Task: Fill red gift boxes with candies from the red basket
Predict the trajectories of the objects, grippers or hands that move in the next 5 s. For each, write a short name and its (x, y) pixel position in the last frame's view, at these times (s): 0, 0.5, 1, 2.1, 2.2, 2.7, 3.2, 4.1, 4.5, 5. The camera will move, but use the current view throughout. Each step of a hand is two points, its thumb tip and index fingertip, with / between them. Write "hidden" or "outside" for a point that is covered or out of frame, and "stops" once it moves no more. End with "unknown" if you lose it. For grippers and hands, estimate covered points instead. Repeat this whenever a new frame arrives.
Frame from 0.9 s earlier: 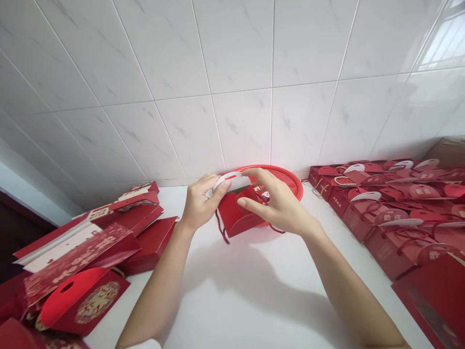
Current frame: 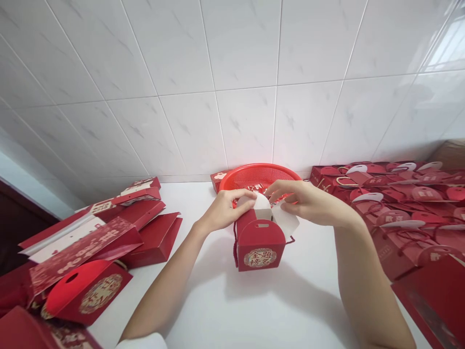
small red gift box with gold emblem and cord handles: (260, 240) (273, 241) (255, 249) (260, 252) stops
left hand: (255, 200)/(258, 199) (247, 241)/(256, 229) (245, 228)/(248, 224) (238, 213)/(248, 205) (245, 199)/(249, 195) (250, 216)/(256, 206) (261, 198)/(265, 186) (257, 188)/(257, 169) (262, 192)/(256, 171) (263, 195)/(260, 177)
right hand: (288, 205)/(267, 200) (282, 210)/(270, 218) (280, 222)/(271, 227) (276, 177)/(277, 179) (272, 180)/(272, 181) (275, 215)/(264, 199) (261, 197)/(260, 192) (266, 190)/(269, 190) (263, 191)/(259, 184) (262, 189)/(262, 185)

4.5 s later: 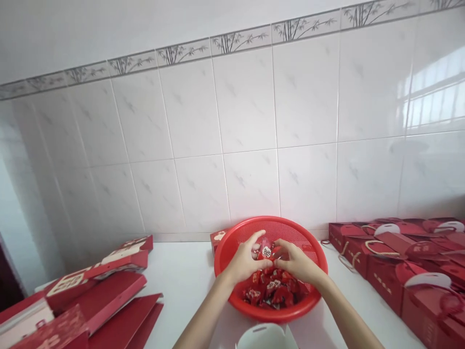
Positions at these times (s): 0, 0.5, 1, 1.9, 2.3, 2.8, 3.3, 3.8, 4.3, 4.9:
bright red candy with gold lettering: hidden hidden hidden (276, 250) (284, 247) (285, 250) (286, 253) hidden hidden hidden
left hand: (273, 263)/(264, 230) (275, 267)/(269, 239) (281, 262)/(273, 260) (278, 250)/(271, 266) (276, 264)/(277, 270) (270, 285)/(278, 276) (264, 255)/(273, 244) (260, 251)/(269, 247) (252, 285)/(271, 285) (262, 285)/(268, 276)
right hand: (274, 261)/(269, 250) (273, 259)/(273, 253) (271, 252)/(277, 256) (276, 255)/(283, 255) (285, 247)/(292, 249) (286, 250)/(290, 252) (285, 249)/(292, 249) (282, 251)/(289, 252) (282, 253)/(290, 255) (282, 252)/(288, 251)

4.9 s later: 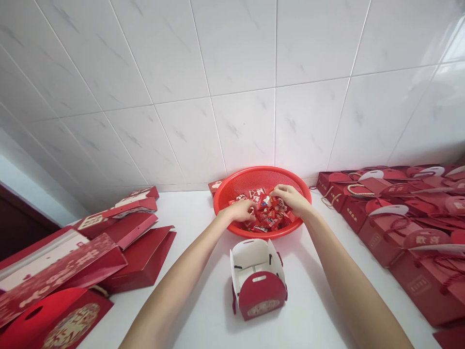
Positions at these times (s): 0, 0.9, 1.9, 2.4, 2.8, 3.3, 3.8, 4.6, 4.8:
red candy with white and gold pattern: hidden hidden (255, 203) (223, 193) (234, 202) (238, 203) (238, 207) (232, 199) (232, 200)
dark red candy packet with rectangular white label: hidden (272, 193) (271, 193) (258, 193) (258, 191) (257, 198) (258, 203) (254, 198) (254, 198)
left hand: (252, 220)/(257, 214) (271, 189)/(274, 185) (259, 212)/(262, 207) (241, 191)/(238, 189) (244, 205)/(242, 193) (240, 206)/(237, 190) (238, 208)/(235, 188) (241, 207)/(244, 193) (241, 207)/(245, 193)
right hand: (269, 195)/(275, 195) (269, 183)/(267, 191) (267, 191)/(272, 186) (254, 197)/(258, 194) (254, 196)/(255, 192) (253, 204)/(249, 199) (254, 212)/(250, 205) (249, 203)/(248, 197) (249, 205)/(247, 200)

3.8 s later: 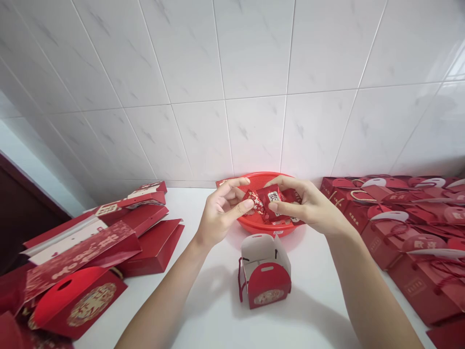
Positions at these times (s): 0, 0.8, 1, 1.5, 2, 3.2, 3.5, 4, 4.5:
red candy with white and gold pattern: (254, 201) (248, 193) (249, 194) (247, 193) (252, 195) (256, 197) (257, 198) (247, 204) (254, 204)
dark red candy packet with rectangular white label: (272, 198) (269, 193) (269, 193) (270, 199) (273, 194) (278, 192) (276, 192) (267, 207) (257, 222)
left hand: (254, 201)/(251, 184) (257, 200)/(258, 189) (257, 200)/(260, 189) (256, 197)/(261, 195) (259, 201)/(265, 193) (265, 208)/(251, 188) (262, 207)/(256, 193) (260, 201)/(263, 208) (257, 205)/(258, 211)
right hand: (269, 205)/(265, 199) (265, 197)/(263, 192) (265, 199)/(262, 195) (266, 204)/(264, 201) (272, 199)/(268, 196) (276, 197)/(278, 198) (271, 200)/(276, 196) (265, 208)/(266, 205) (274, 190)/(272, 202)

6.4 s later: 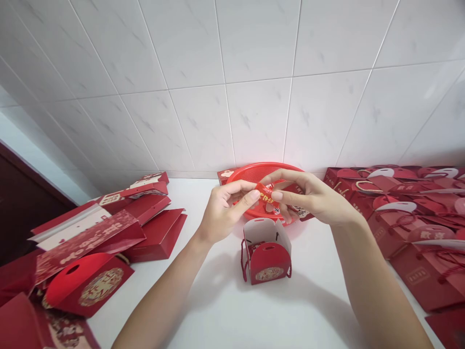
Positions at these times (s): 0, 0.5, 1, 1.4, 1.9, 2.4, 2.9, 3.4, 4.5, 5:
bright red candy with gold lettering: (265, 194) (266, 193) (263, 192) (264, 188) (265, 192) (265, 186) (267, 188) (262, 183) (259, 188) (261, 199)
dark red candy packet with round white label: (302, 210) (291, 190) (289, 192) (292, 188) (289, 191) (291, 188) (293, 200) (291, 200) (287, 194) (285, 199)
left hand: (262, 191)/(264, 196) (261, 195)/(263, 188) (261, 198)/(259, 186) (263, 196)/(260, 181) (264, 199)/(265, 194) (262, 193)/(262, 184) (264, 194)/(264, 192) (260, 189)/(261, 185) (258, 188)/(257, 197) (259, 191)/(261, 196)
right hand: (271, 193)/(263, 191) (267, 199)/(266, 197) (264, 197)/(264, 199) (265, 193)/(273, 199) (264, 196)/(267, 201) (264, 189)/(270, 194) (269, 184)/(278, 193) (267, 182)/(271, 189) (262, 192)/(267, 202) (260, 204)/(267, 211)

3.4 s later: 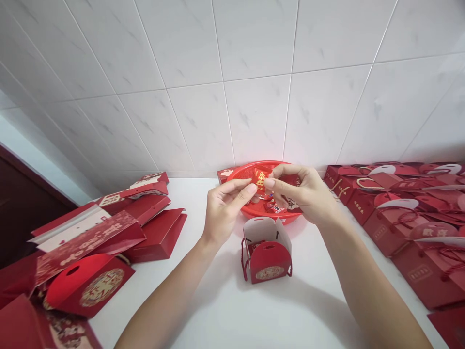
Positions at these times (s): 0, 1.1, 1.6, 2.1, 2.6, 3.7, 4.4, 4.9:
bright red candy with gold lettering: (260, 181) (257, 187) (259, 198) (258, 197) (263, 207) (254, 207) (254, 214) (255, 215)
dark red candy packet with round white label: (291, 199) (286, 192) (284, 198) (284, 197) (292, 208) (270, 182) (269, 190) (270, 187)
left hand: (259, 187)/(260, 183) (257, 187)/(256, 196) (258, 190)/(260, 195) (258, 185)/(261, 192) (262, 192)/(265, 193) (260, 187)/(260, 188) (264, 195)/(268, 188) (265, 198)/(268, 192)
right hand: (265, 181)/(270, 187) (261, 191)/(266, 200) (259, 204)/(266, 210) (260, 202)/(265, 206) (274, 169)/(254, 170) (275, 191)/(274, 197) (275, 198)/(268, 202) (275, 192)/(275, 200)

